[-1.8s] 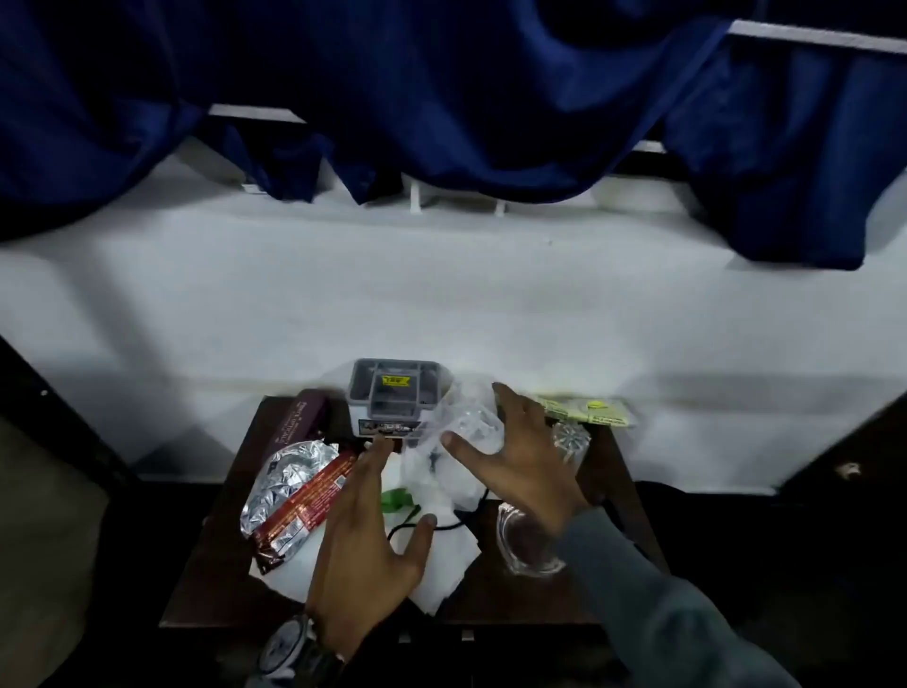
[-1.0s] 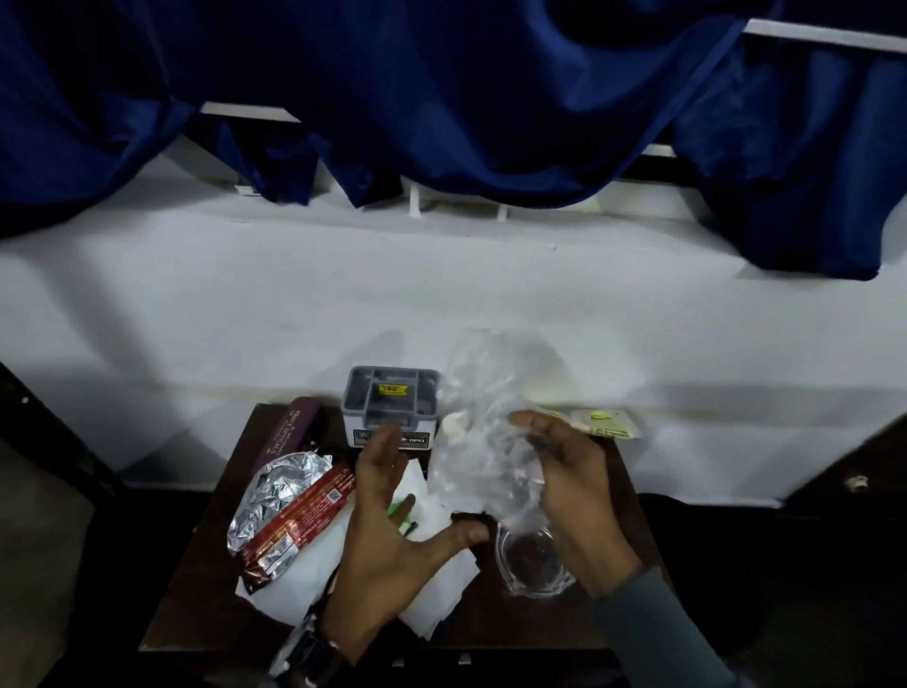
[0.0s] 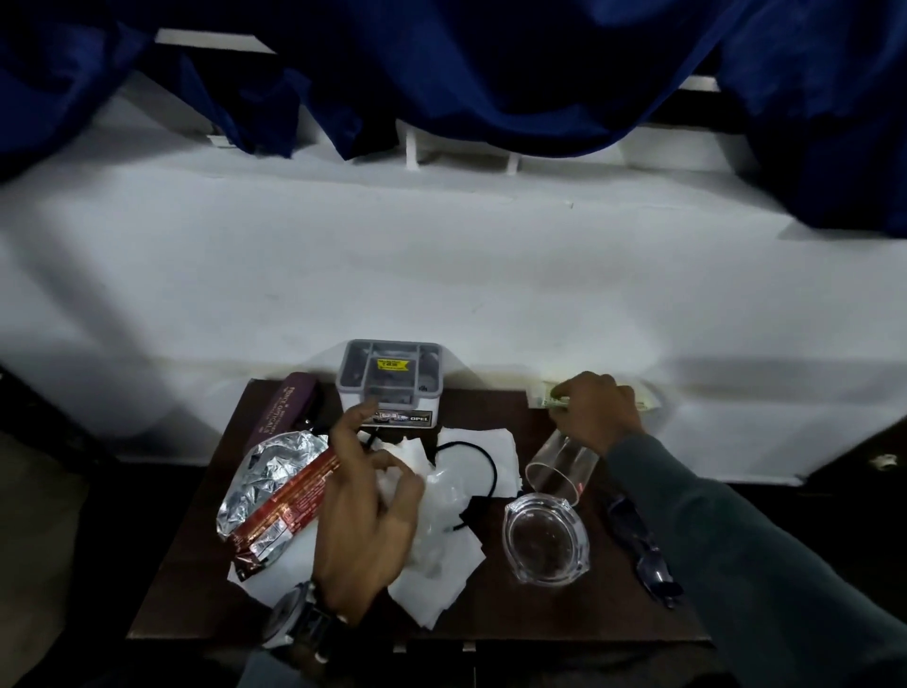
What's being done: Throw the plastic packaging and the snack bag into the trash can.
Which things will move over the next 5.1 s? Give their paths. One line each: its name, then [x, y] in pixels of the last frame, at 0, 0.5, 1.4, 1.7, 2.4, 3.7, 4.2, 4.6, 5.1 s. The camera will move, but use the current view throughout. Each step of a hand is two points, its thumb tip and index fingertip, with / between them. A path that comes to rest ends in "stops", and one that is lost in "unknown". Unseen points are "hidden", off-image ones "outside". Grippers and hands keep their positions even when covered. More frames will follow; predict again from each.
clear plastic bag: [432, 508] [418, 467] [235, 584] [197, 606] [261, 575] [224, 517] [233, 519] [256, 526] [404, 497]
yellow-green printed plastic packet: [592, 394] [465, 465] [210, 510] [179, 536] [207, 509] [135, 480] [145, 482] [193, 462] hidden
red and silver foil snack bag: [276, 496] [276, 496] [292, 452] [270, 451] [255, 429] [205, 424] [211, 427] [255, 404] [376, 410]
small green and white wrapper: hidden hidden hidden hidden hidden [354, 444] [343, 425] [301, 427] hidden
left hand: [420, 474]/[383, 411] [462, 454]/[341, 373] [251, 491]/[176, 411] [228, 511]/[157, 432] [294, 498]/[200, 394] [217, 449]/[126, 420] [231, 450]/[140, 417] [264, 448]/[213, 393] [357, 412]/[337, 363]
right hand: [557, 409]/[558, 397] [485, 444]/[479, 433] [326, 495]/[294, 445] [300, 494]/[277, 494] [287, 464]/[265, 463] [353, 473]/[377, 460] [335, 450]/[357, 454] [318, 455]/[301, 410] [420, 507]/[399, 385]

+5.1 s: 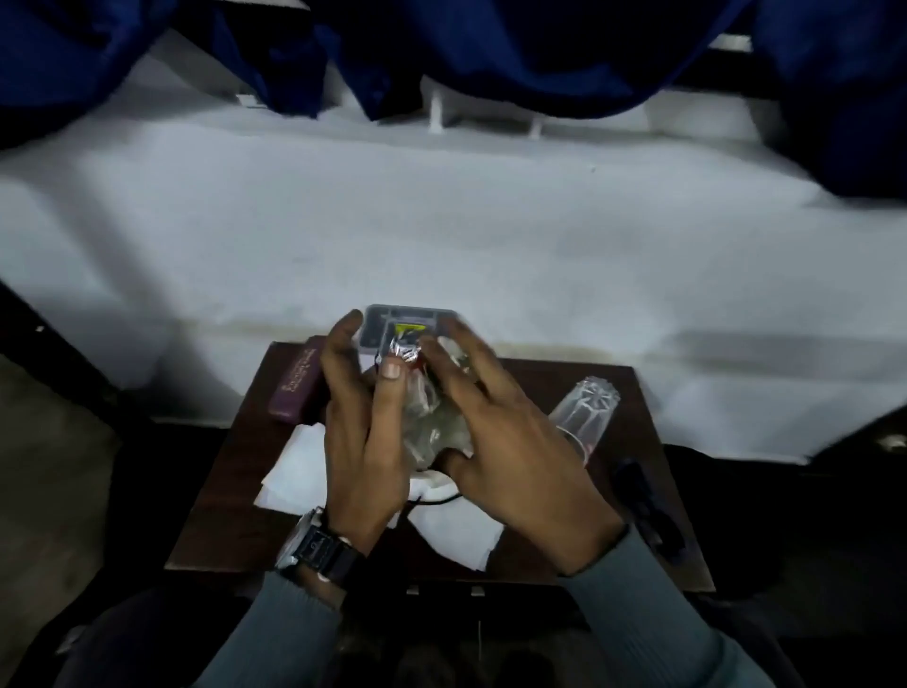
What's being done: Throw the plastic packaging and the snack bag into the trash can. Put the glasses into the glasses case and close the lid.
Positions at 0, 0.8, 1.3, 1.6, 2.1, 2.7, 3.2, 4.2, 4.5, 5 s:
clear plastic bag: [432, 426] [873, 480] [735, 499] [677, 521] [670, 533] [755, 550] hidden hidden hidden hidden
red and silver foil snack bag: [407, 348] outside [758, 478] [698, 498] [691, 502] [737, 501] hidden hidden hidden hidden
maroon glasses case: [299, 379] [299, 379] [299, 379] [299, 379] [299, 379] [299, 379] [299, 379] [319, 355] [314, 353] [448, 416]
left hand: [387, 352]/[364, 312] [787, 465]/[699, 378] [726, 599]/[699, 546] [717, 606]/[693, 555] [725, 606]/[702, 547] [757, 574]/[727, 507] [529, 453]/[521, 427] [328, 375]/[306, 356] [346, 347]/[281, 308] [412, 390]/[424, 376]
right hand: [440, 452]/[423, 335] [833, 500]/[819, 438] [731, 517]/[716, 476] [677, 527]/[662, 494] [667, 551]/[656, 502] [720, 485]/[723, 453] [640, 501]/[648, 472] [636, 504]/[641, 460] [609, 453]/[626, 415] [439, 458]/[454, 403]

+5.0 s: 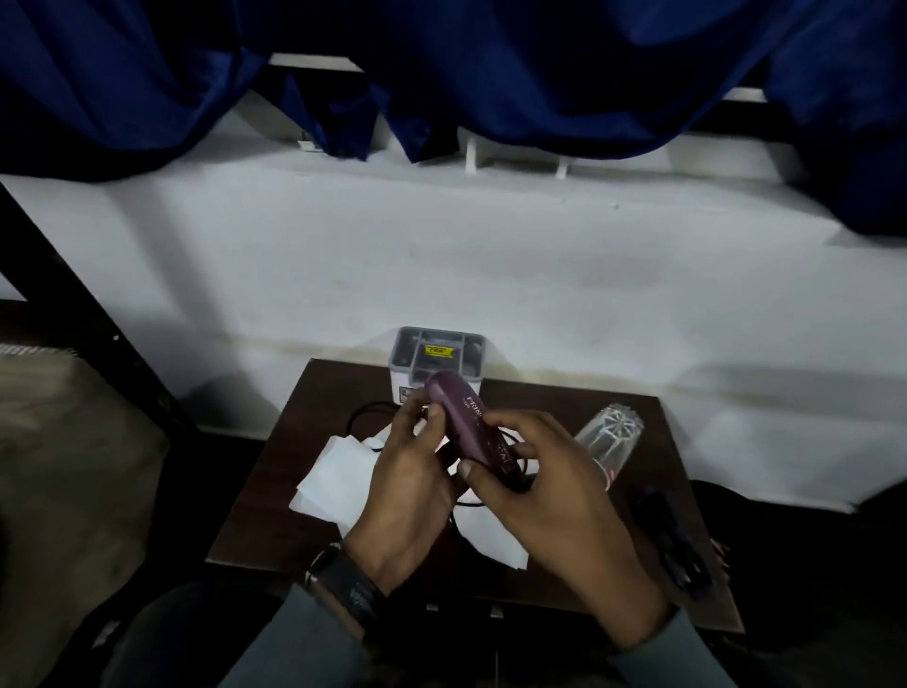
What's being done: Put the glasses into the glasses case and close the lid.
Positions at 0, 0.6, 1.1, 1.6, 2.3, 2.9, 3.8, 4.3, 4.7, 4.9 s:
maroon glasses case: [473, 428] [466, 406] [458, 407] [493, 414] [635, 443] [651, 433] [665, 421] [664, 421] [673, 423] [661, 431]
dark sunglasses: [670, 542] [670, 542] [670, 542] [670, 542] [670, 542] [670, 522] [667, 448] [652, 444] [661, 445] [656, 432]
left hand: [441, 403]/[452, 392] [481, 430]/[459, 385] [479, 420]/[445, 383] [485, 454]/[462, 379] [614, 488]/[605, 427] [643, 475]/[629, 421] [658, 475]/[637, 406] [653, 475]/[631, 406] [649, 474]/[632, 405] [652, 464]/[633, 405]
right hand: [464, 467]/[479, 417] [506, 442]/[503, 401] [504, 446]/[485, 389] [538, 373]/[517, 351] [720, 409]/[716, 388] [682, 539]/[682, 543] [691, 450]/[677, 421] [718, 416]/[723, 375] [740, 383]/[728, 383] [715, 416]/[715, 399]

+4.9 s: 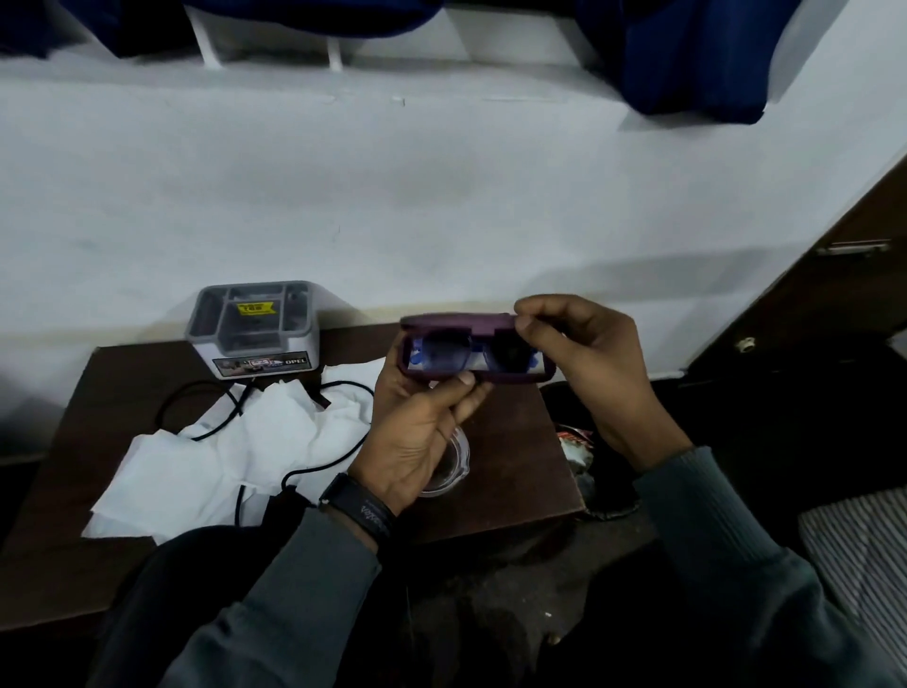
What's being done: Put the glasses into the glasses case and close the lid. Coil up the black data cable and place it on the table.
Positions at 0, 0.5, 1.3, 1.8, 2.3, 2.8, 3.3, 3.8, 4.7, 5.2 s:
maroon glasses case: [475, 349] [450, 347] [384, 353] [82, 326] [90, 338] [108, 349] [101, 351] stops
black data cable: [295, 472] [295, 472] [295, 472] [295, 472] [295, 472] [295, 472] [295, 472] [259, 465] [233, 388] [170, 382]
white tissue: hidden hidden hidden hidden hidden hidden hidden hidden [162, 378] [134, 322]
left hand: [475, 384]/[452, 327] [423, 338]/[423, 321] [367, 350]/[365, 339] [140, 378]/[130, 362] [183, 447]/[162, 407] [198, 436]/[175, 409] [191, 438]/[183, 406] [212, 457]/[205, 425] [174, 384]/[132, 363] [115, 344]/[82, 311]
right hand: [522, 322]/[520, 305] [504, 322]/[505, 299] [408, 393]/[408, 311] [155, 362]/[133, 287] [131, 359]/[117, 316] [144, 372]/[136, 320] [328, 352]/[327, 338] [274, 460]/[268, 457] [256, 294]/[241, 288] [204, 329]/[168, 324]

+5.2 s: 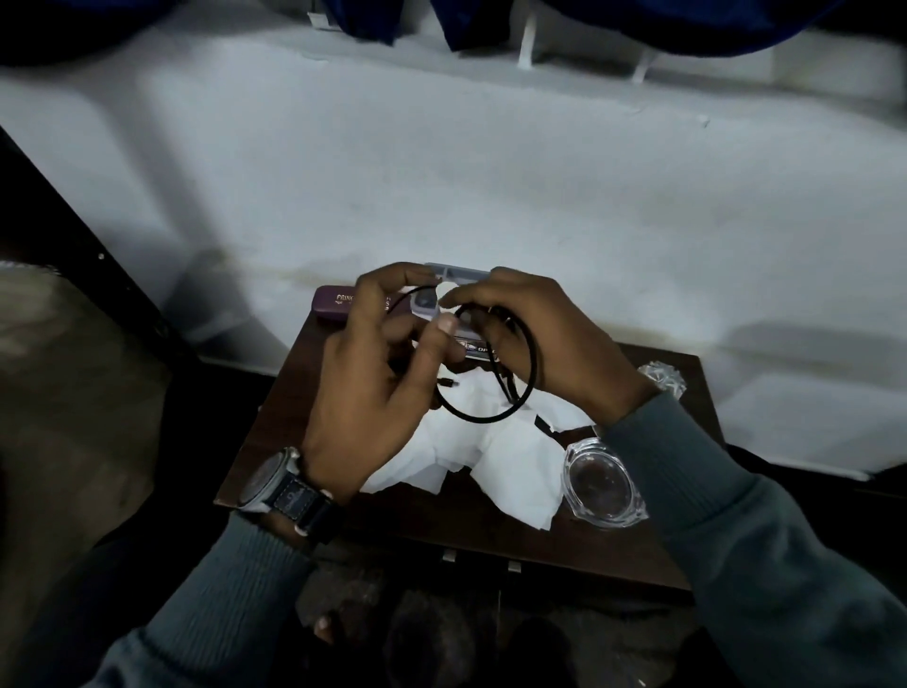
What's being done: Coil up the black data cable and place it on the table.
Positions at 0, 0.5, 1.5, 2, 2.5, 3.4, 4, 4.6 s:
black data cable: [489, 362] [530, 271] [553, 148] [550, 147] [548, 146] [435, 160] [387, 276] [308, 245]
white tissue: [448, 295] [442, 344] stops
left hand: [438, 313]/[424, 278] [443, 367]/[408, 318] [402, 430]/[380, 387] [438, 349]/[413, 290] [309, 213]/[362, 226] [281, 209]/[373, 204] [349, 239]/[378, 209] [235, 200]/[278, 151]
right hand: [476, 311]/[448, 299] [503, 270]/[483, 286] [544, 68]/[514, 106] unknown

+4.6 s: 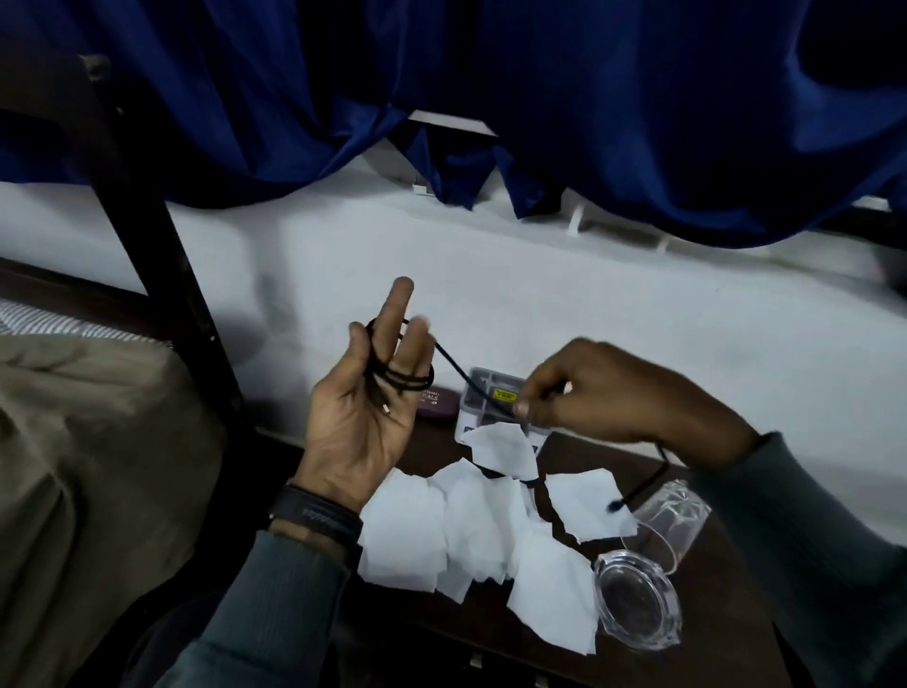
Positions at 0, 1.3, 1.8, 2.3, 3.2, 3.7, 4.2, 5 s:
black data cable: [418, 366] [453, 392] [451, 385] [455, 381] [464, 459] [508, 424] [521, 411] [499, 434]
left hand: [366, 326]/[409, 301] [461, 380]/[484, 369] [419, 346]/[475, 354] [470, 374]/[490, 357] [407, 345]/[474, 404] [498, 413]/[491, 382] [483, 396]/[491, 375] [462, 407]/[459, 397]
right hand: [515, 408]/[513, 419] [486, 427]/[478, 431] [503, 404]/[486, 420] [478, 417]/[484, 420] [482, 456]/[472, 423] [532, 427]/[526, 414] [536, 419]/[536, 403] [534, 434]/[533, 416]

